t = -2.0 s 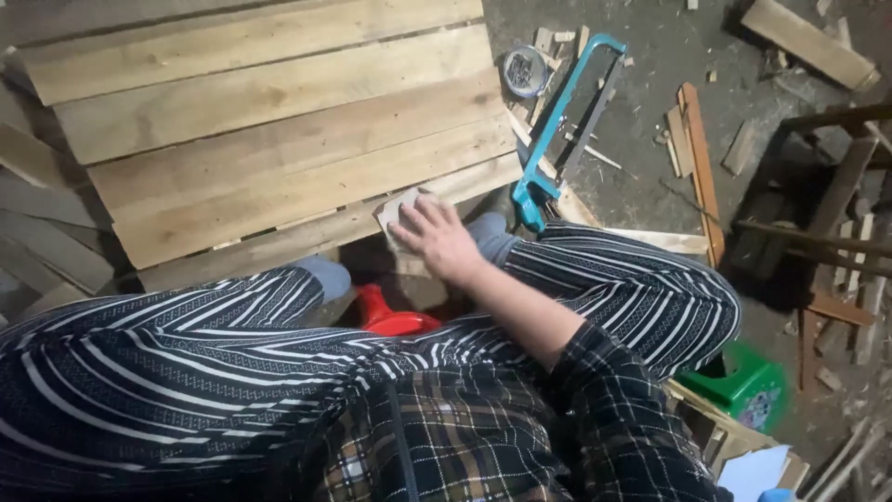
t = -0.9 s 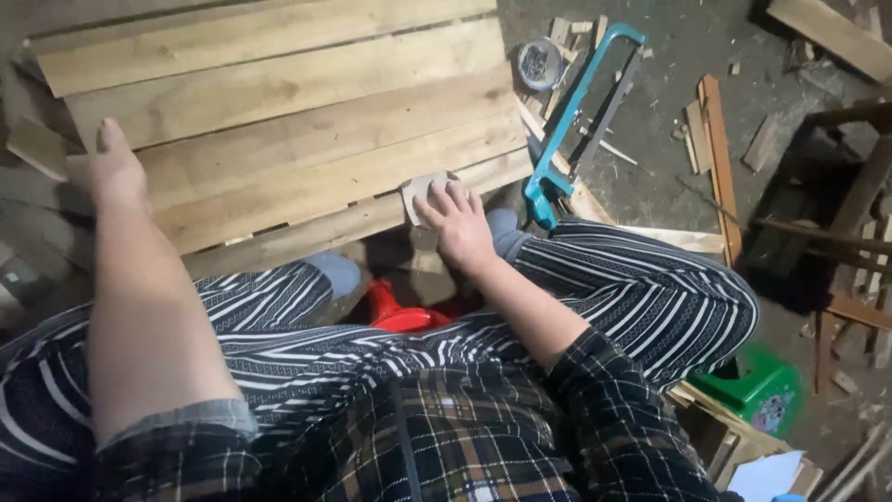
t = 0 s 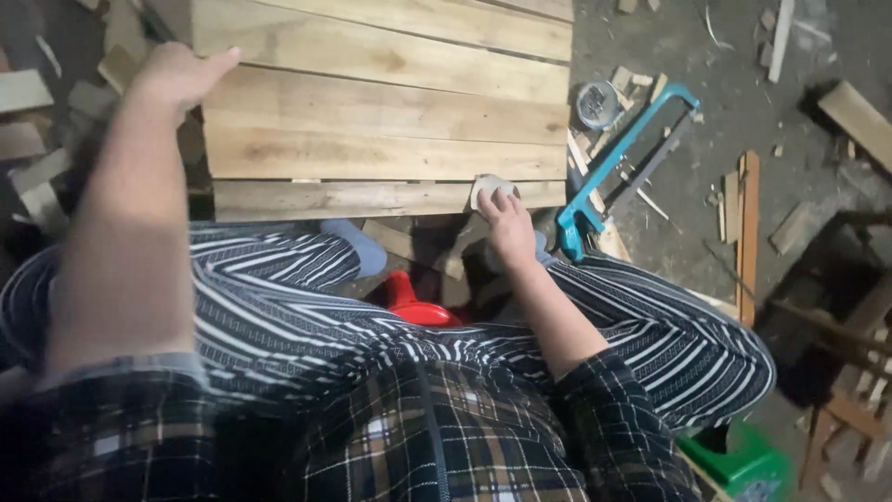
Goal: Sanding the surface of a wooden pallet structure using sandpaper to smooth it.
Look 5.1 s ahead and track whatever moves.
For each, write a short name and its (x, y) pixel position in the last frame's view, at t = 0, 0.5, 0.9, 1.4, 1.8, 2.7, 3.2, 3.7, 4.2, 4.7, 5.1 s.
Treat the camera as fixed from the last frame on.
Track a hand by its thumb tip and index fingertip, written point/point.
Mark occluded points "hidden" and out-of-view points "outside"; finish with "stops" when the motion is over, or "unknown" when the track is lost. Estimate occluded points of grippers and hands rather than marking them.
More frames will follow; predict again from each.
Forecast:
piece of sandpaper: (493, 194) (338, 148) (381, 144) (351, 136) (394, 126) (338, 109) (379, 91) (400, 94) (452, 108) (486, 147) (487, 158)
slatted wooden pallet structure: (383, 84) (355, 82) (348, 78) (350, 70) (356, 70) (359, 71) (361, 75) (371, 70) (379, 73) stops
right hand: (492, 217)/(486, 194) (345, 184)/(330, 146) (379, 177)/(364, 145) (354, 171)/(340, 131) (382, 159)/(374, 123) (331, 136)/(324, 101) (357, 123)/(350, 88) (386, 115)/(381, 92) (448, 131)/(440, 109) (477, 170)/(473, 142) (483, 185)/(480, 156)

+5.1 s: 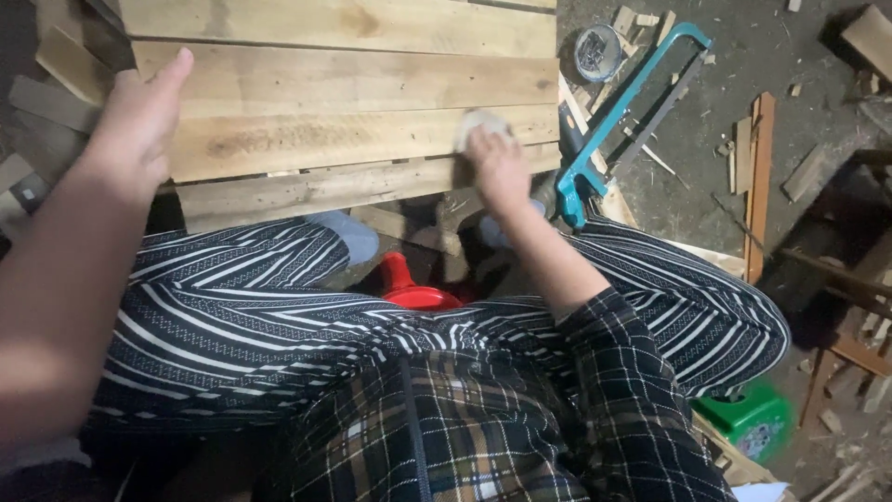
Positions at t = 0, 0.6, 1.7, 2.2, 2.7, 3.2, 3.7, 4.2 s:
piece of sandpaper: (482, 132) (463, 148) (504, 163) (524, 160) (410, 153) (377, 179) (365, 150) (318, 148)
slatted wooden pallet structure: (351, 53) (353, 58) (350, 61) (348, 57) (367, 64) (351, 68) (345, 61) (342, 56)
left hand: (178, 58)/(159, 75) (179, 58)/(159, 74) (179, 58)/(157, 73) (175, 55)/(148, 66) (150, 55)/(151, 70) (157, 44)/(162, 54) (176, 50)/(179, 53) (165, 40)/(166, 62)
right hand: (480, 162)/(475, 131) (464, 173)/(456, 141) (504, 203)/(492, 168) (512, 179)/(525, 165) (422, 186)/(404, 155) (390, 211)/(355, 182) (371, 179)/(346, 149) (320, 176)/(306, 137)

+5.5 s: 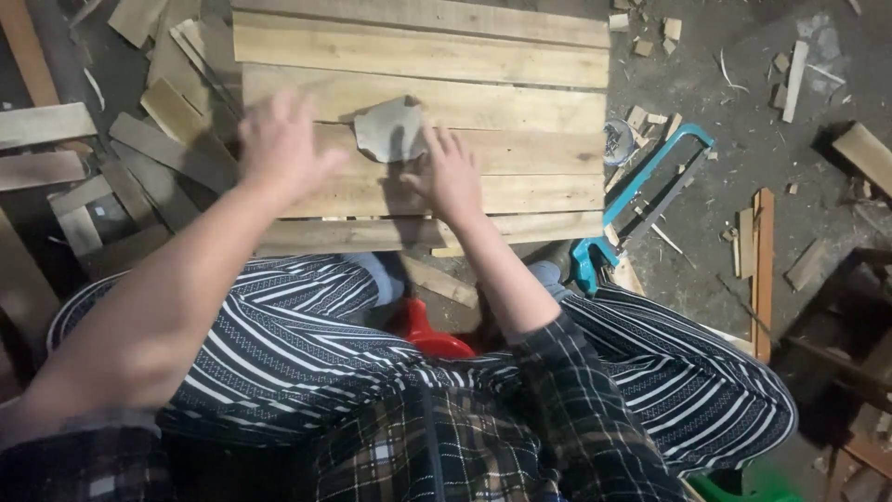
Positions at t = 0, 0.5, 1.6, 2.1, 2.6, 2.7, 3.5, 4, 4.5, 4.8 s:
piece of sandpaper: (390, 131) (378, 118) (302, 97) (330, 105) (333, 96) (320, 91) (383, 117) stops
left hand: (337, 150)/(304, 101) (393, 135)/(390, 97) (334, 115)/(345, 98) (358, 121)/(362, 106) (356, 113)/(363, 93) (354, 103)/(351, 79) (377, 87)/(378, 79) (331, 60)/(328, 55) (330, 56)/(324, 58) (322, 57)/(324, 59)
right hand: (407, 179)/(429, 120) (431, 215)/(446, 178) (437, 212)/(440, 182) (434, 216)/(439, 186) stops

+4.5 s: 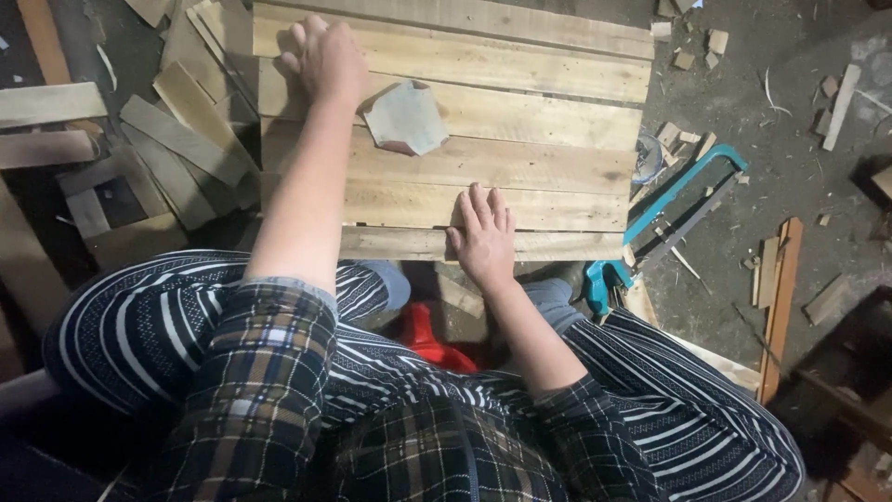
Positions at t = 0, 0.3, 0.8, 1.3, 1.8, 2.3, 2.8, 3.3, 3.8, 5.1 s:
piece of sandpaper: (406, 119) (406, 119) (406, 119) (406, 119) (406, 119) (406, 119) (421, 111) (408, 106) (406, 98) (317, 81)
left hand: (355, 46)/(348, 49) (346, 47)/(349, 49) (350, 51)/(347, 46) (345, 46)/(347, 52) (353, 30)/(351, 37) (359, 43)/(351, 44) (449, 111)/(439, 90) (419, 147)/(434, 104) (407, 128)/(420, 94) (326, 113)/(327, 68)

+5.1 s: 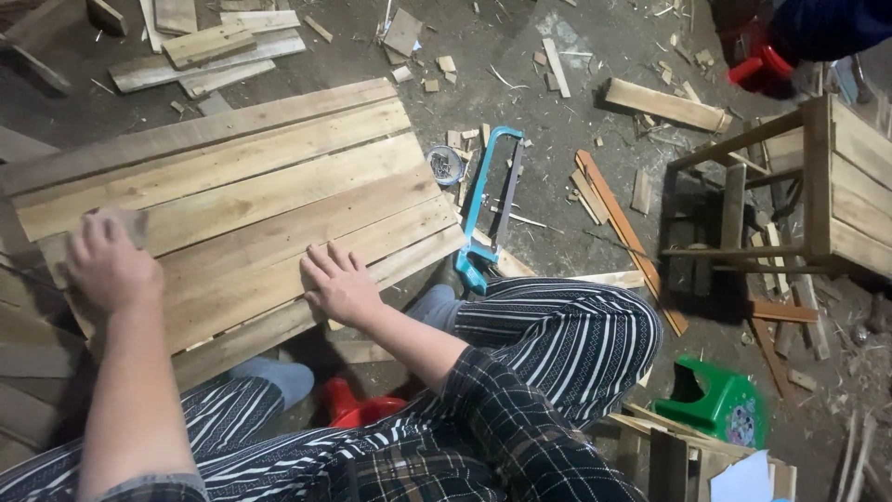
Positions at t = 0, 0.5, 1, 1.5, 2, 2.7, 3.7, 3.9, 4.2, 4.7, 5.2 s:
piece of sandpaper: (114, 234) (84, 243) (258, 224) (144, 225) (127, 234) (108, 234) (113, 241) (136, 241) (280, 234) (110, 236) (222, 216)
left hand: (133, 259)/(112, 220) (116, 252)/(82, 226) (252, 247)/(263, 217) (147, 250)/(135, 214) (140, 262)/(108, 224) (123, 247)/(96, 221) (125, 252)/(95, 230) (143, 252)/(113, 231) (268, 250)/(267, 223) (123, 244)/(103, 221) (231, 226)/(226, 203)

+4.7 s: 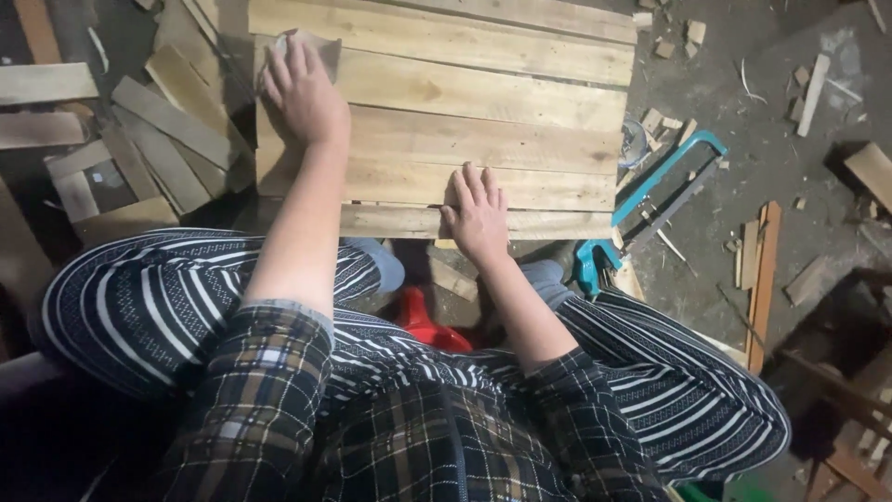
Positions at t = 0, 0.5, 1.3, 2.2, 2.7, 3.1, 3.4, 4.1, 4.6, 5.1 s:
piece of sandpaper: (304, 63) (405, 91) (436, 111) (458, 137) (564, 131) (516, 99) (550, 106) (542, 91) (627, 117) (617, 116)
left hand: (318, 77)/(311, 45) (415, 106)/(422, 80) (439, 130)/(452, 99) (449, 150)/(461, 137) (453, 155)/(441, 89) (453, 162)/(438, 99) (455, 159)/(432, 93) stops
right hand: (444, 209)/(459, 171) (445, 208)/(460, 169) (448, 204)/(466, 164) (461, 192)/(492, 150) (541, 149)/(559, 127) (492, 123)/(481, 88) (515, 117)/(516, 84) (514, 110)/(514, 77) (598, 106)/(600, 90) (592, 107)/(593, 107)

